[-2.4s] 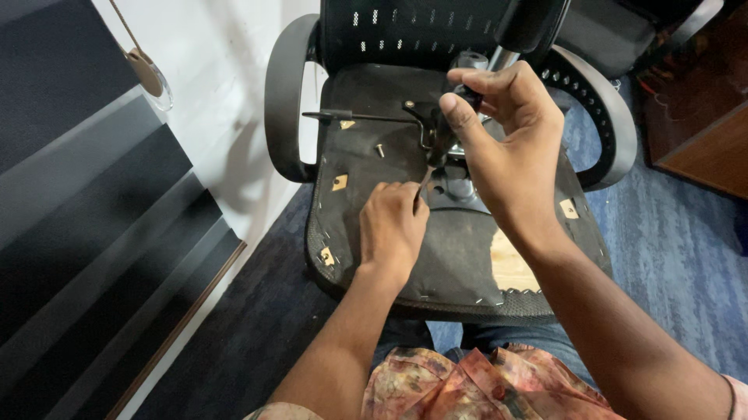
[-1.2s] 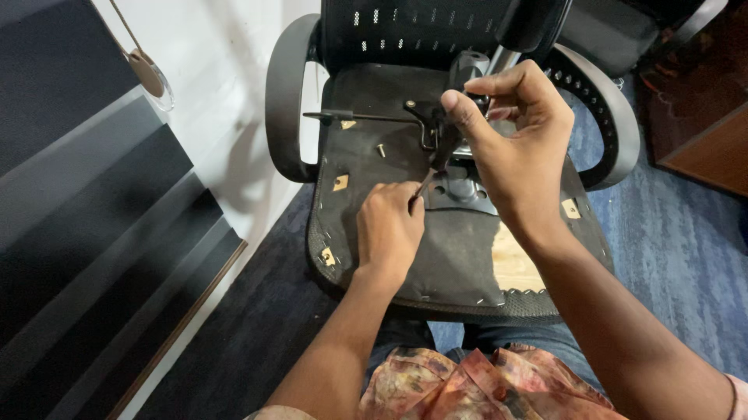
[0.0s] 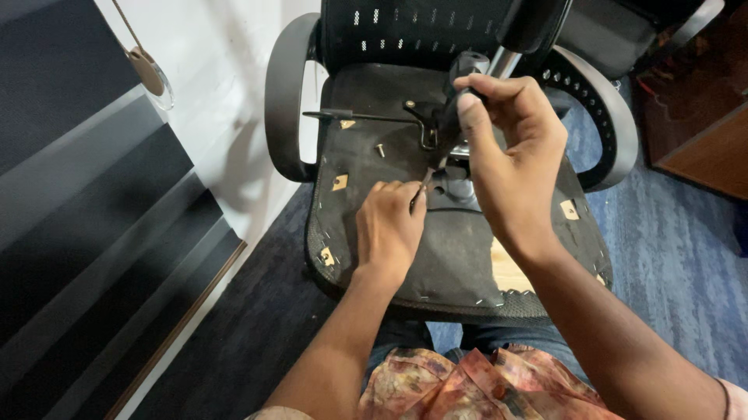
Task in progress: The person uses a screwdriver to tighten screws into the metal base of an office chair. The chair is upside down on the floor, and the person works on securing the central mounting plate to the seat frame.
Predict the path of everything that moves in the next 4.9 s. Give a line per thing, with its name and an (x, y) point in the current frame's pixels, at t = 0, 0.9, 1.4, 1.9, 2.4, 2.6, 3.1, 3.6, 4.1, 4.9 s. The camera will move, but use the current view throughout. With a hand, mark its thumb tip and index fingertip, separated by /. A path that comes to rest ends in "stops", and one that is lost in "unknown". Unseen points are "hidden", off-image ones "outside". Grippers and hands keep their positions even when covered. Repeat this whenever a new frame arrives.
left hand: (420, 192)/(418, 190) (420, 198)/(415, 189) (419, 200)/(418, 188) (417, 198)/(414, 190) (416, 199)/(415, 190) (417, 199)/(417, 194) (416, 199)/(415, 196) (413, 198)/(413, 197) (409, 202)/(414, 198) (419, 199)/(414, 198)
right hand: (469, 108)/(472, 99) (458, 89)/(472, 89) (474, 82)/(479, 95) (456, 98)/(476, 98) (448, 104)/(473, 103) (440, 110)/(470, 112) (449, 99)/(472, 107) (454, 100)/(466, 93) (442, 106)/(465, 105) (463, 105)/(461, 88)

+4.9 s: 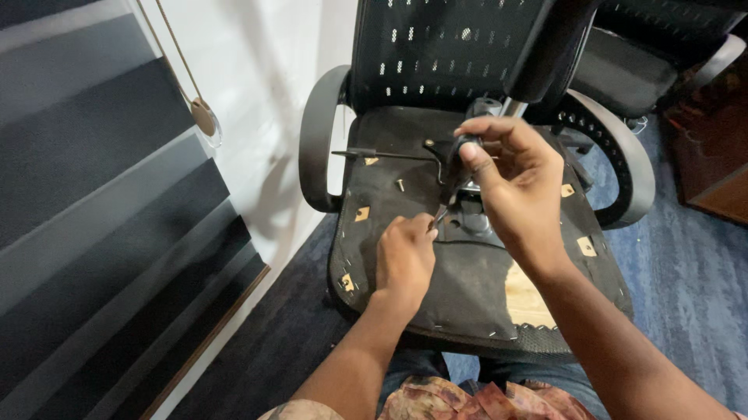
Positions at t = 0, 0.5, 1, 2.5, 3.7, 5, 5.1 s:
right hand: (466, 148)/(464, 134) (475, 134)/(482, 116) (468, 137)/(477, 124) (466, 131)/(469, 123) (457, 129)/(468, 122) (478, 128)/(473, 115) (478, 128)/(472, 117)

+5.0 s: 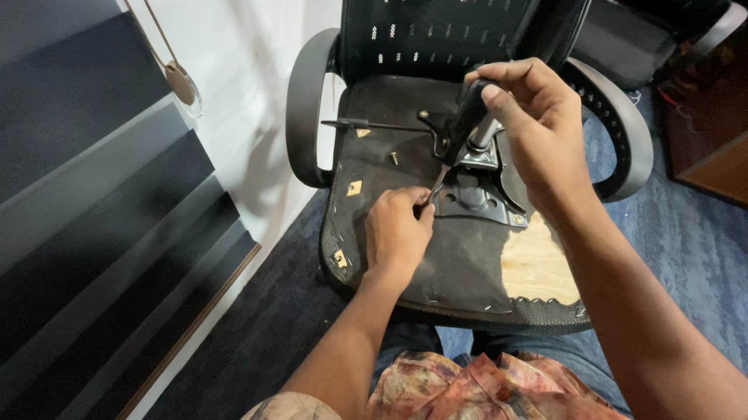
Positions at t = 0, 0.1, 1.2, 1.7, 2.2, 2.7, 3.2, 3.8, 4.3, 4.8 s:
right hand: (486, 91)/(481, 77) (486, 92)/(480, 79) (481, 78)/(494, 89) (474, 94)/(474, 90) (489, 97)/(491, 96) (494, 114)/(491, 105) (489, 106)/(493, 95) (469, 107)/(492, 100) (463, 110)/(479, 98) (482, 115)/(492, 103)

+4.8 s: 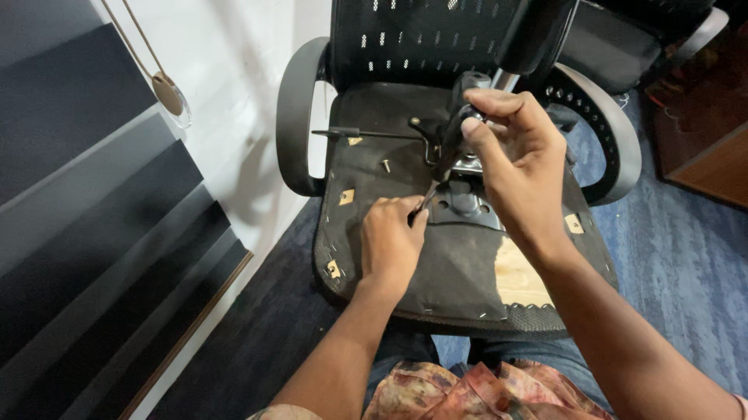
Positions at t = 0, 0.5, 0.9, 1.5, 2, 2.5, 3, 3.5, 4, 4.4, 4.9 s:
right hand: (468, 124)/(477, 111) (467, 125)/(478, 117) (452, 124)/(462, 116) (455, 130)/(462, 111) (447, 126)/(469, 113) (454, 128)/(475, 108) (454, 141)/(458, 108) (461, 123)/(452, 93) (453, 124)/(461, 94) (459, 115)/(470, 97) (456, 111)/(475, 93)

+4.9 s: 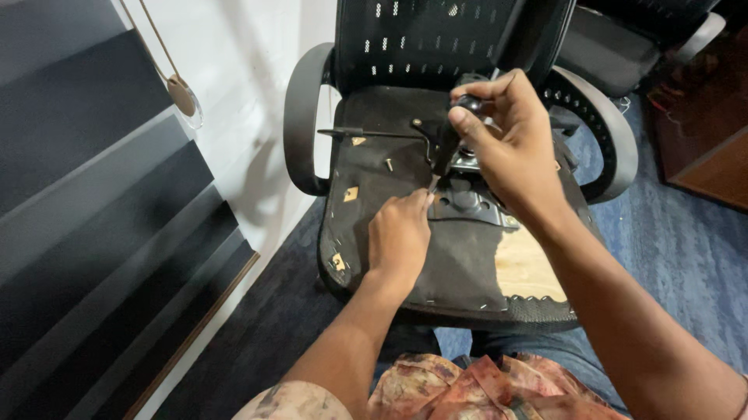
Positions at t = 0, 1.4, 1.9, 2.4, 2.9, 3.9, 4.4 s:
black-handled screwdriver: (446, 150) (554, 157) (548, 156) (546, 162) (543, 163) (557, 168) (552, 168)
left hand: (427, 197)/(425, 198) (531, 205)/(518, 210) (522, 206)/(507, 205) (523, 209)/(508, 209) (512, 218)/(506, 212) (537, 225)/(504, 236) (554, 224)/(530, 229)
right hand: (452, 111)/(470, 94) (590, 110)/(594, 97) (590, 115)/(594, 91) (594, 118)/(583, 102) (579, 124)/(580, 106) (580, 118)/(601, 120) (565, 116)/(588, 122)

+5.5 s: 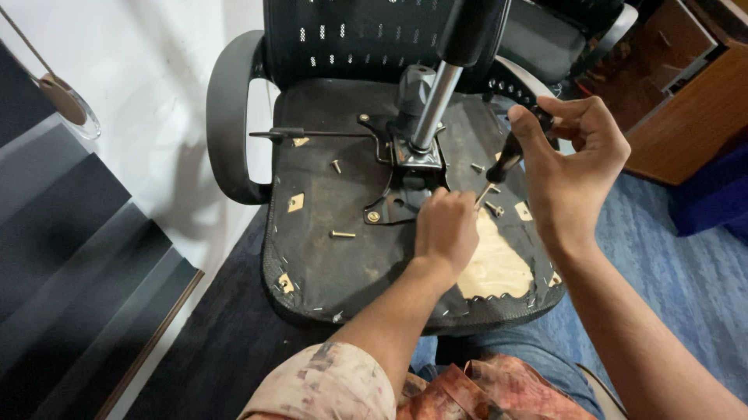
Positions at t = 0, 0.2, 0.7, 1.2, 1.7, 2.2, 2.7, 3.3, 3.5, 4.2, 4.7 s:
left hand: (474, 208)/(472, 211) (473, 205)/(472, 208) (462, 211)/(468, 202) (463, 216)/(470, 205) (459, 214)/(467, 204) (461, 212)/(469, 203) (461, 207)/(471, 206) (460, 216)/(472, 209) (459, 217)/(471, 209) (472, 206)/(469, 211) (472, 208)/(467, 212)
right hand: (514, 109)/(536, 115) (518, 115)/(536, 108) (519, 117)/(541, 117) (525, 123)/(542, 122) (543, 114)/(551, 110) (529, 118)/(533, 106) (540, 115)/(539, 105) (539, 119)/(552, 104) (548, 127)/(552, 110) (548, 116)/(550, 107) (548, 116)/(544, 105)

